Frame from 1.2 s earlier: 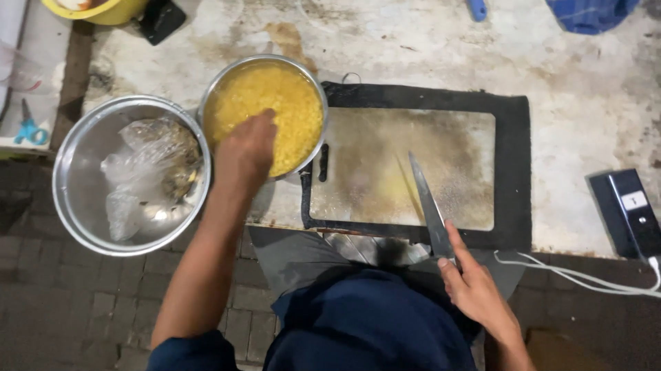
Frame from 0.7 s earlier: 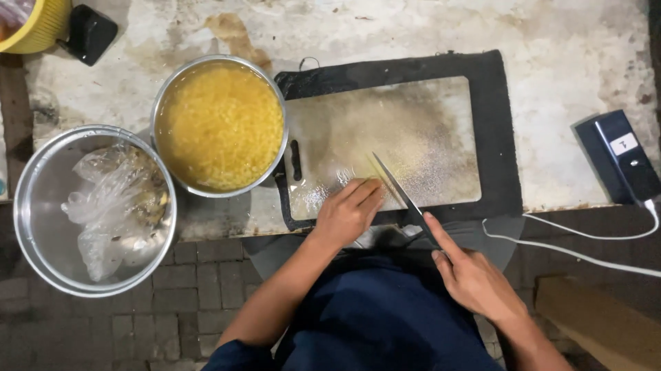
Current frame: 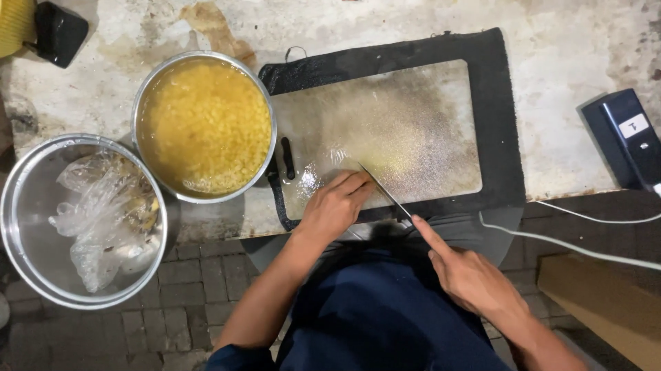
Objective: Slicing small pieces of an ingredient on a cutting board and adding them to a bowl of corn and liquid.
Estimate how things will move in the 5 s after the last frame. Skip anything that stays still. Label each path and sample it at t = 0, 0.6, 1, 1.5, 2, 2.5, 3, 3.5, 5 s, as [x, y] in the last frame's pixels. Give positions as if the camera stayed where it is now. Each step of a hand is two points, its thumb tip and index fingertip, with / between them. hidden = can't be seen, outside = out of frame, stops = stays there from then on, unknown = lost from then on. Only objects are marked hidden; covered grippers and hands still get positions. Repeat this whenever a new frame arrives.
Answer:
kitchen knife with black handle: [410, 217] [408, 215] [406, 220] [438, 229] [412, 223] [404, 220] [402, 222] [401, 226] [337, 219]
left hand: [359, 192]/[374, 185] [355, 191]/[371, 185] [363, 190]/[368, 190] [369, 188]/[377, 171] [373, 188]/[365, 172] [367, 187]/[367, 180] [363, 190]/[363, 182] [360, 190]/[360, 184] [201, 132]/[202, 118]
right hand: [434, 260]/[418, 215] [431, 256]/[415, 211] [430, 261]/[416, 216] [448, 260]/[442, 214] [430, 264]/[419, 217] [424, 261]/[412, 215] [425, 264]/[410, 216] [422, 266]/[408, 219] [358, 237]/[330, 191]

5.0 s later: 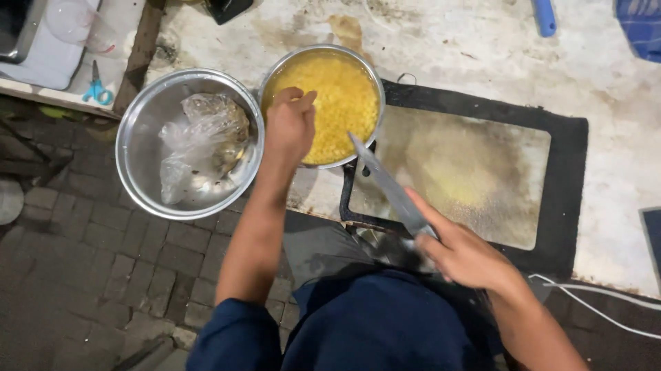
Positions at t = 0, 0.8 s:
kitchen knife with black handle: [411, 216] [461, 246]
left hand: [311, 108]/[316, 98] [309, 114]/[292, 99]
right hand: [428, 237]/[412, 191] [470, 280]/[469, 231]

